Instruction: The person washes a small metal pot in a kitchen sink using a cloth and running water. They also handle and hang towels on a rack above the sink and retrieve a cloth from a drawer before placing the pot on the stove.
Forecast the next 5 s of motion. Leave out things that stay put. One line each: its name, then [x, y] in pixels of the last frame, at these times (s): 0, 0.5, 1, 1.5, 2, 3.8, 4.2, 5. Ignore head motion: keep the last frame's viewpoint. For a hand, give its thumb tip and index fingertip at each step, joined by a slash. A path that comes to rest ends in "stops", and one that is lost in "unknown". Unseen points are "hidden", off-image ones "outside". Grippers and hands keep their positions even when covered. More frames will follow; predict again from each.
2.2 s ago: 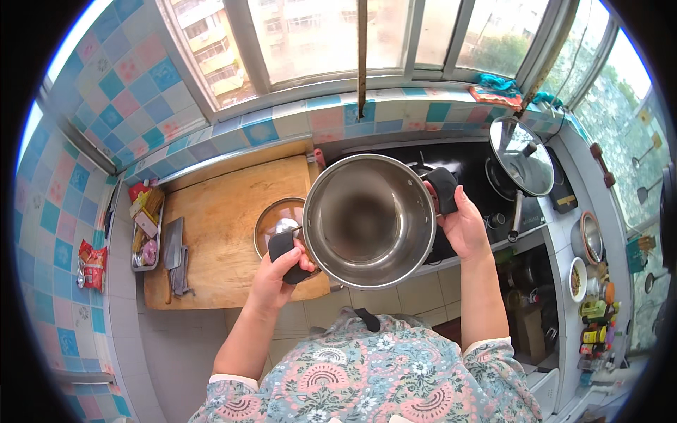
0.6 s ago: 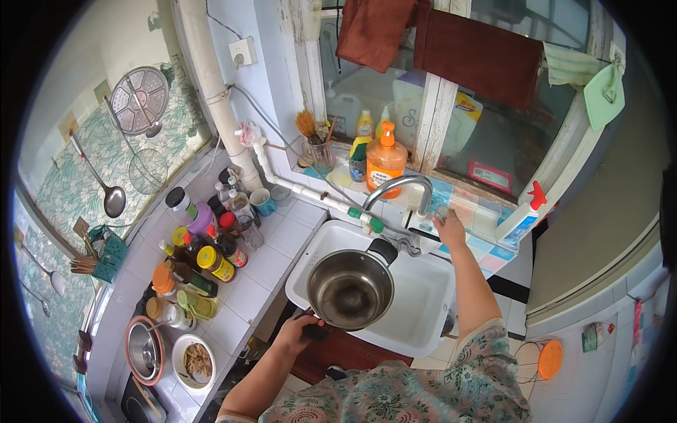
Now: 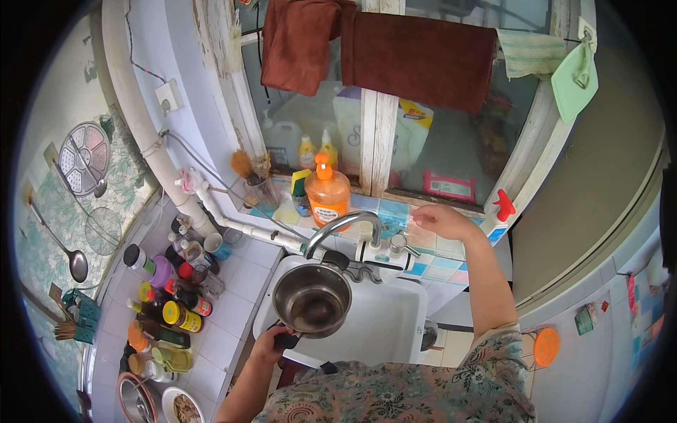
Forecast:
light green striped towel: [531, 53] [531, 53] [532, 55] [526, 55] [527, 52] [520, 52] [512, 51] [499, 61]
right hand: [419, 223]/[414, 216] [519, 77]/[521, 84] [512, 69]/[512, 73] [512, 74]/[515, 76] [521, 62]/[518, 61] [525, 56]/[520, 65] [529, 53]/[530, 54] [417, 207]/[418, 200]

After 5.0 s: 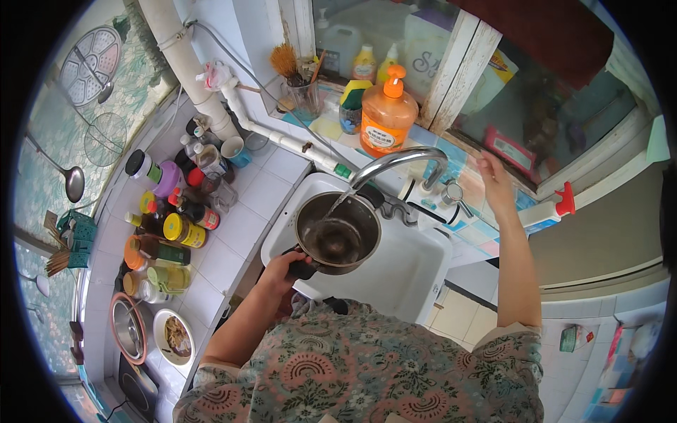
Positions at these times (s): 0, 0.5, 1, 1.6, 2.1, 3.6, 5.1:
small steel pot with black handles: [337, 232] [335, 237] [335, 242] [338, 248] [342, 252] [550, 275] hidden
chrome faucet lever handle: [456, 195] [455, 192] [453, 191] [454, 192] [454, 196] [554, 235] hidden
left hand: [301, 255]/[304, 252] [297, 258]/[300, 255] [300, 259]/[302, 256] [314, 256]/[317, 256] [312, 258]/[316, 257] [594, 277]/[590, 281] [539, 98]/[538, 100]
right hand: [483, 163]/[483, 154] [448, 202]/[465, 185] [444, 200]/[464, 187] [450, 204]/[471, 191] [445, 218]/[453, 215] [587, 269]/[582, 266] [554, 110]/[552, 112]

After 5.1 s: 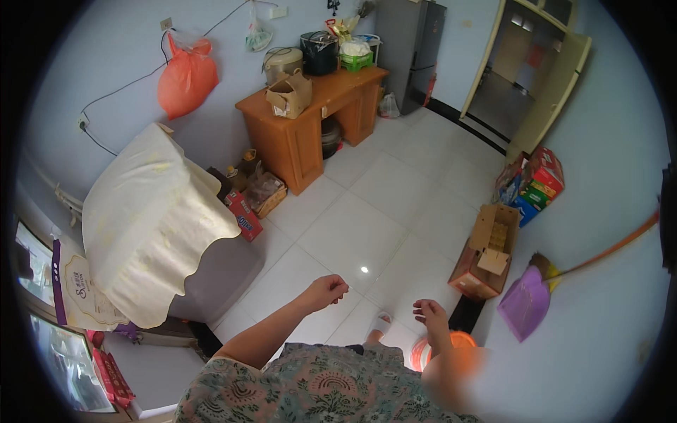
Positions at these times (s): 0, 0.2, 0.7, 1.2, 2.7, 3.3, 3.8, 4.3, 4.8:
white cloth with blue-grey stripes: hidden hidden hidden hidden hidden hidden [341, 112] [346, 111] [370, 111]
wooden drawer: [338, 103] [338, 103] [338, 103] [338, 103] [353, 106] [357, 111] [359, 116] [359, 114] [359, 105]
left hand: [346, 288]/[344, 292] [355, 226]/[355, 229] [345, 131]/[341, 136] [329, 115]/[323, 124] [337, 121]/[332, 122] [359, 123]/[355, 121] [362, 129]/[359, 128] [359, 113]/[354, 112] [390, 101]/[390, 99]
right hand: [423, 301]/[417, 303] [434, 225]/[428, 229] [402, 130]/[400, 133] [378, 96]/[379, 100] [371, 106]/[367, 101] [379, 113]/[376, 111] [384, 120]/[380, 118] [384, 117]/[378, 115] [369, 102]/[366, 111]

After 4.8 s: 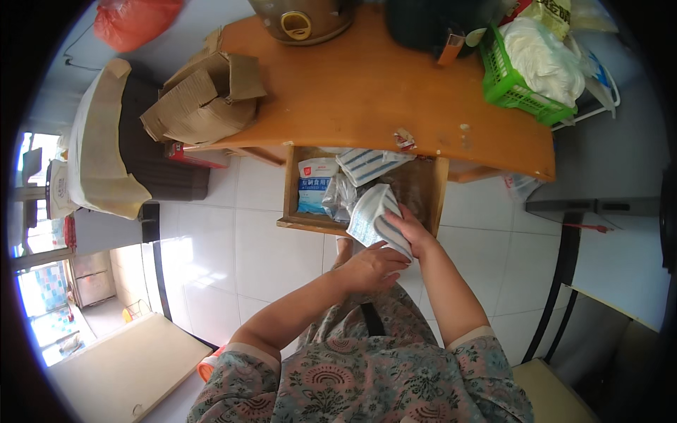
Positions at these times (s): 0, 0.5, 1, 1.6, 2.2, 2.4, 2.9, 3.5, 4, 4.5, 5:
white cloth with blue-grey stripes: [378, 219] [408, 226] [388, 259] [386, 251] [403, 203] [404, 202] [293, 233] [157, 338] [115, 324] [101, 312] [92, 310]
wooden drawer: [362, 195] [362, 195] [363, 199] [363, 187] [330, 165] [318, 157] [318, 157] [318, 157] hidden hidden hidden
left hand: [394, 275]/[405, 267] [377, 229]/[373, 215] [335, 232]/[338, 231] [331, 218]/[337, 215] [354, 176]/[369, 176] [384, 209]/[380, 191] [247, 245]/[240, 230] [147, 362]/[152, 353] [123, 336]/[113, 325] [99, 333]/[101, 325] [85, 314]/[88, 308]
right hand: [386, 212]/[386, 204] [418, 225]/[407, 218] [401, 249]/[392, 244] [416, 227]/[392, 228] [430, 190]/[416, 185] [433, 194]/[408, 188] [331, 230]/[321, 211] [138, 321]/[140, 316] [109, 320]/[113, 325] [93, 314]/[96, 314] [89, 309]/[89, 310]

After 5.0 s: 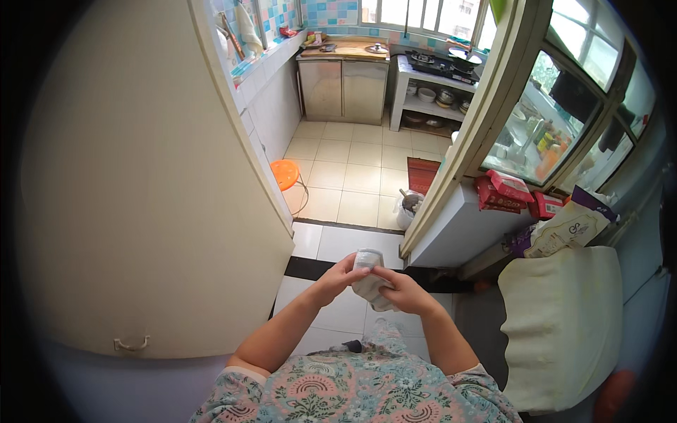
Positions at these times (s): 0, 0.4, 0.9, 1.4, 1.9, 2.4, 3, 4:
white cloth with blue-grey stripes: [371, 278] [361, 148] [351, 109] [380, 97] [427, 89] [467, 105] [505, 123] [528, 151]
chrome faucet lever handle: hidden hidden hidden [506, 157] [506, 157] [506, 157] [514, 157] [516, 147]
left hand: [369, 270]/[374, 256] [341, 145]/[350, 146] [338, 90]/[350, 91] [372, 88]/[377, 95] [418, 83]/[421, 86] [465, 94]/[467, 99] [510, 119]/[509, 128] [534, 153]/[531, 159]
right hand: [382, 288]/[371, 270] [385, 167]/[382, 156] [371, 100]/[367, 106] [401, 96]/[399, 97] [439, 90]/[440, 92] [473, 115]/[474, 118] [511, 150]/[516, 153] [530, 147]/[531, 157]

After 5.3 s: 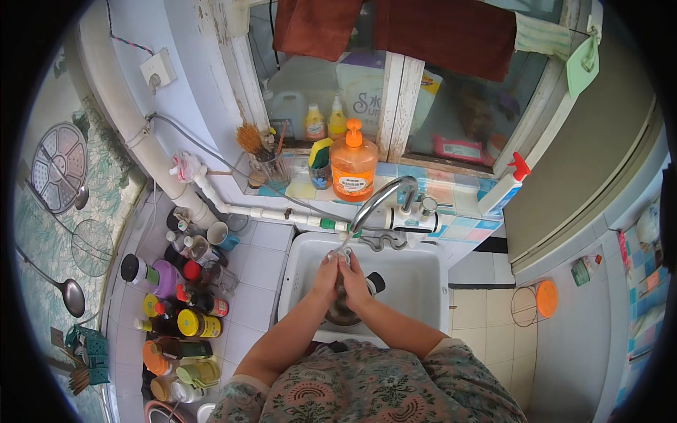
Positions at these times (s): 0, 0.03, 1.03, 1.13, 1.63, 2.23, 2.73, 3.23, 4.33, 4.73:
white cloth with blue-grey stripes: [341, 257] [344, 256] [344, 298] [351, 304] [362, 314] [326, 303] [329, 311] [349, 314] [339, 314] [347, 299]
left hand: [341, 254]/[345, 249] [342, 253]/[348, 250] [330, 295]/[330, 285] [322, 304]/[320, 295] [323, 318]/[321, 315] [316, 315]/[314, 307] [307, 298]/[307, 295] [316, 291]/[313, 286] [312, 301]/[312, 296] [312, 297]/[311, 293]
right hand: [345, 254]/[343, 252] [347, 252]/[343, 252] [355, 281]/[357, 284] [362, 286]/[363, 289] [369, 306]/[373, 307] [318, 298]/[309, 309] [315, 305]/[308, 317] [353, 318]/[358, 307] [328, 330]/[326, 326] [360, 301]/[353, 289]

